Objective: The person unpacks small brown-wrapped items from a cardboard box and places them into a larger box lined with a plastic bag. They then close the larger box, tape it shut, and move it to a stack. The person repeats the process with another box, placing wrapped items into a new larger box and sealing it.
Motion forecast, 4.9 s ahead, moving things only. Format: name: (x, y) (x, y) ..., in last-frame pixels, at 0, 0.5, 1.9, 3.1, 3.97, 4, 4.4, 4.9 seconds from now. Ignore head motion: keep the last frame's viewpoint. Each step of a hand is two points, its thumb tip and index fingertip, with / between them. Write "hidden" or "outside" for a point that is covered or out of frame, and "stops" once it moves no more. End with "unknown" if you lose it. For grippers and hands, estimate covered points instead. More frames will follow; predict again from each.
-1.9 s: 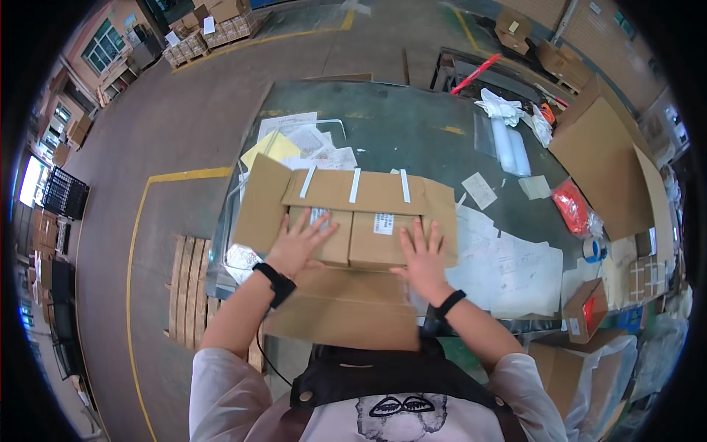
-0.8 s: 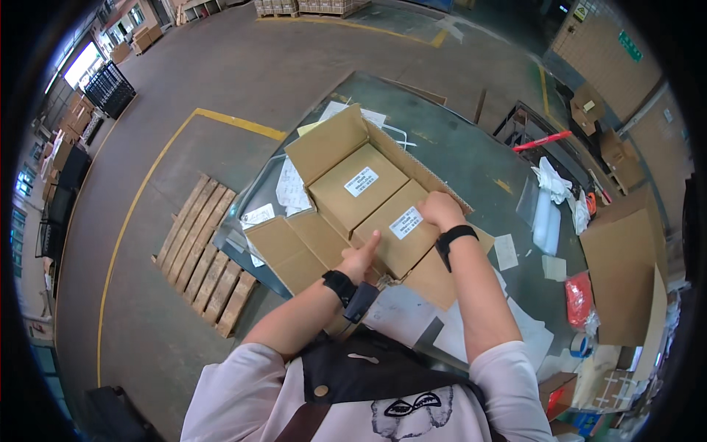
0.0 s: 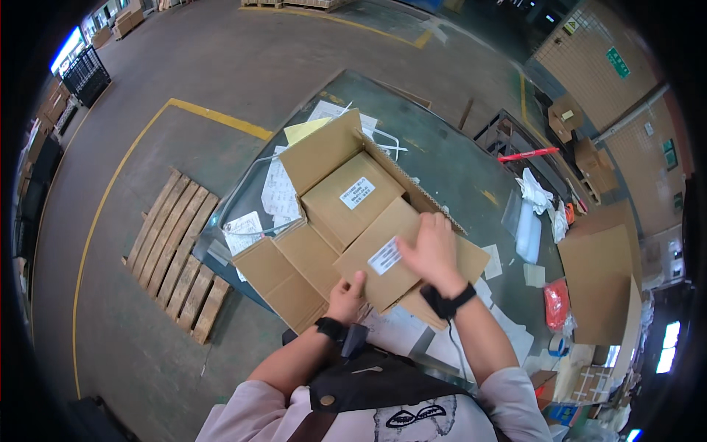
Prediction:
small labeled cardboard box: (382, 254) (338, 262) hidden (559, 355) stops
small cardboard box of wrapped items: (352, 198) (352, 198) (352, 198) (322, 221) (547, 378) (546, 376) (526, 357) (525, 361)
labeled cardboard box lid: (353, 196) (353, 196) (353, 196) (315, 224) (548, 379) (547, 377) (528, 358) (529, 364)
left hand: (360, 275)/(361, 270) (320, 274)/(348, 274) (325, 228)/(326, 233) (275, 232)/(295, 228) (531, 351)/(520, 345) (533, 349)/(523, 346) (532, 342)/(515, 344) (527, 340)/(518, 345)
right hand: (402, 240)/(423, 218) (362, 314)/(394, 260) (525, 335)/(497, 319) (319, 236)/(360, 192) (554, 391)/(548, 376) (554, 389)/(547, 376) (515, 406)/(520, 405) (538, 392)/(537, 393)

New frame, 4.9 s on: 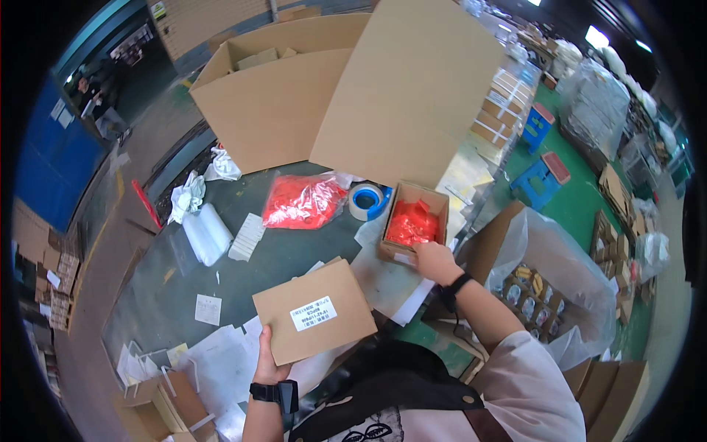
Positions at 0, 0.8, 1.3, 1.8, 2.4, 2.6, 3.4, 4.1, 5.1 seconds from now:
small cardboard box of wrapped items: (315, 312) (317, 323) (391, 248) (419, 213) stops
labeled cardboard box lid: (315, 313) (317, 324) (393, 249) (421, 216) (295, 275) (304, 272) (308, 262) stops
small open box of red pieces: (414, 224) (243, 218) (249, 221) stops
bubble wrap sheet: hidden hidden hidden hidden (421, 208) (415, 214) (417, 164) stops
left hand: (263, 325)/(288, 317) (277, 322)/(285, 310) (336, 243)/(349, 238) (377, 195)/(382, 193) (297, 320)/(276, 298) (313, 325)/(308, 296) (407, 227)/(385, 216) (436, 238)/(409, 202) (443, 229)/(425, 204)
right hand: (412, 262)/(419, 257) (263, 223)/(256, 214) (428, 225)/(415, 241) (462, 183)/(443, 189) (454, 210)/(453, 175) (438, 251)/(428, 230) (455, 229)/(451, 237) (449, 230)/(442, 219) (436, 234)/(439, 226)

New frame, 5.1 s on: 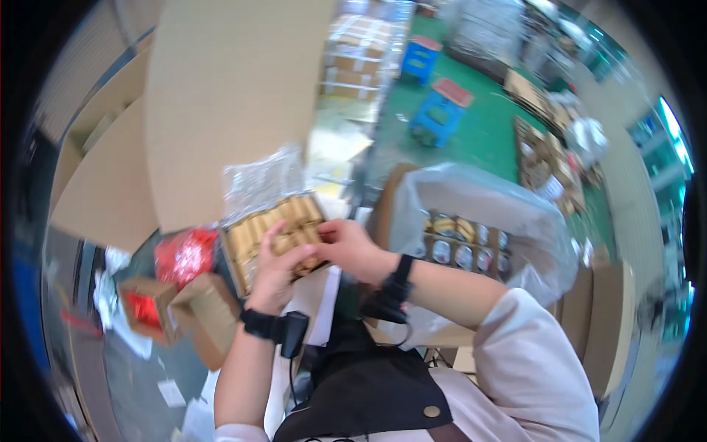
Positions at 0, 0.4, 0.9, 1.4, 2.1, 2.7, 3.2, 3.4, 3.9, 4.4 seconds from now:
bunch of brown-wrapped items: (296, 248) (410, 293) (476, 247) (466, 261) (468, 275) (468, 300) (490, 266) (478, 262) hidden hidden
left hand: (311, 249)/(288, 222) (422, 323)/(400, 255) (486, 248)/(475, 232) (473, 257)/(466, 250) (472, 263)/(470, 261) (479, 296)/(471, 293) (493, 263)/(484, 262) (490, 329)/(480, 322) (475, 315)/(474, 309) (262, 229)/(245, 238)
right hand: (313, 251)/(317, 236) (441, 317)/(430, 263) (505, 242)/(505, 240) (479, 250)/(472, 254) (494, 254)/(497, 250) (496, 273)/(502, 270) (484, 276)/(487, 269) (479, 275)/(485, 258) (561, 338)/(557, 325) (305, 209)/(312, 212)

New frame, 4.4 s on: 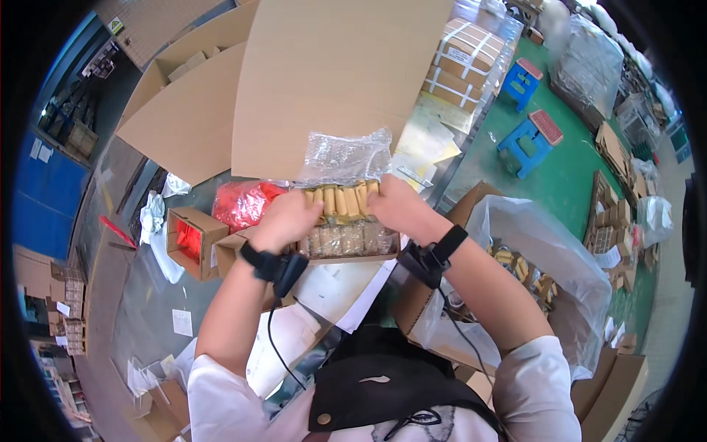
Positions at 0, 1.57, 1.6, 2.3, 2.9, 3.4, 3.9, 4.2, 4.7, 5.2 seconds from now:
bubble wrap sheet: (346, 157) (346, 157) (346, 157) (346, 210) stops
bunch of brown-wrapped items: (344, 201) (348, 221) (348, 221) (269, 190) (340, 246) (469, 299) (534, 283) (486, 301) (475, 314) (461, 308)
left hand: (325, 202)/(305, 205) (353, 246)/(350, 202) (352, 246)/(350, 201) (294, 193)/(270, 176) (342, 238)/(355, 219) (475, 323)/(471, 281) (539, 296)/(535, 289) (497, 300)/(491, 300) (484, 307)/(481, 305) (466, 300)/(466, 296)
right hand: (374, 195)/(380, 200) (362, 249)/(362, 217) (363, 249)/(362, 217) (362, 241)/(365, 215) (392, 184)/(401, 155) (473, 317)/(497, 276) (529, 314)/(529, 306) (499, 294)/(501, 293) (479, 315)/(478, 312) (478, 285)/(483, 283)

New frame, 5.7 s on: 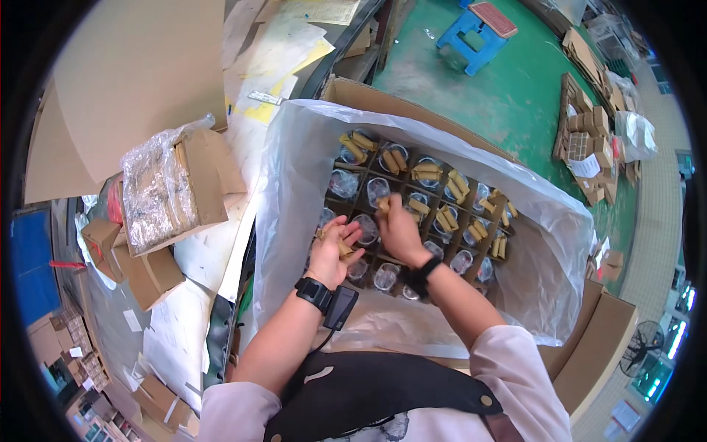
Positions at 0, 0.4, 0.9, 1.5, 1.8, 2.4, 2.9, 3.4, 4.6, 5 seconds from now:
bubble wrap sheet: (157, 188) (157, 188) (157, 188) (201, 275) (197, 254) stops
bunch of brown-wrapped items: (338, 243) (352, 235) hidden hidden hidden hidden hidden hidden hidden hidden
bunch of brown-wrapped items: hidden hidden hidden (127, 242) (146, 232) (175, 211) (167, 218) (104, 233) (305, 307) (307, 291)
left hand: (343, 228)/(346, 218) (346, 214)/(351, 207) (177, 216)/(167, 198) (203, 366)/(204, 349) (125, 231)/(133, 228) (173, 208)/(150, 196) (171, 214)/(156, 186) (134, 229)/(110, 191) (322, 302)/(320, 263) (322, 286)/(320, 257)
right hand: (381, 218)/(383, 205) (347, 242)/(349, 224) (353, 196)/(353, 169) (220, 250)/(210, 232) (183, 200)/(190, 197) (192, 204)/(210, 163) (174, 215)/(195, 152) (128, 219)/(117, 189) (352, 225)/(352, 213) (317, 237)/(324, 219)

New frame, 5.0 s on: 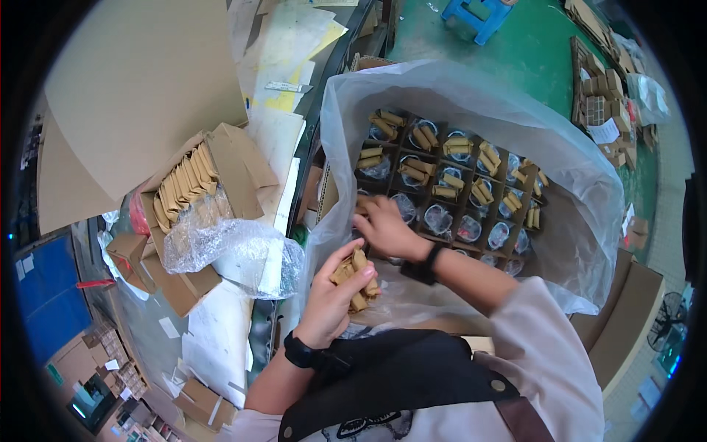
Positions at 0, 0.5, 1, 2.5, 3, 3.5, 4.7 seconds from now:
bunch of brown-wrapped items: (355, 280) (370, 275) (428, 277) hidden hidden hidden hidden
bunch of brown-wrapped items: (186, 185) (186, 185) (186, 185) (186, 185) (195, 172) (213, 160) (141, 251)
left hand: (367, 272)/(361, 243) (375, 278)/(363, 232) (410, 259)/(420, 254) (417, 298)/(427, 270) (183, 184)/(170, 186) (196, 168)/(174, 172) (105, 239)/(129, 201)
right hand: (355, 223)/(359, 204) (402, 231)/(404, 213) (420, 274)/(399, 267) (471, 236)/(461, 226) (196, 192)/(199, 195) (206, 162)/(225, 148) (100, 283)/(95, 235)

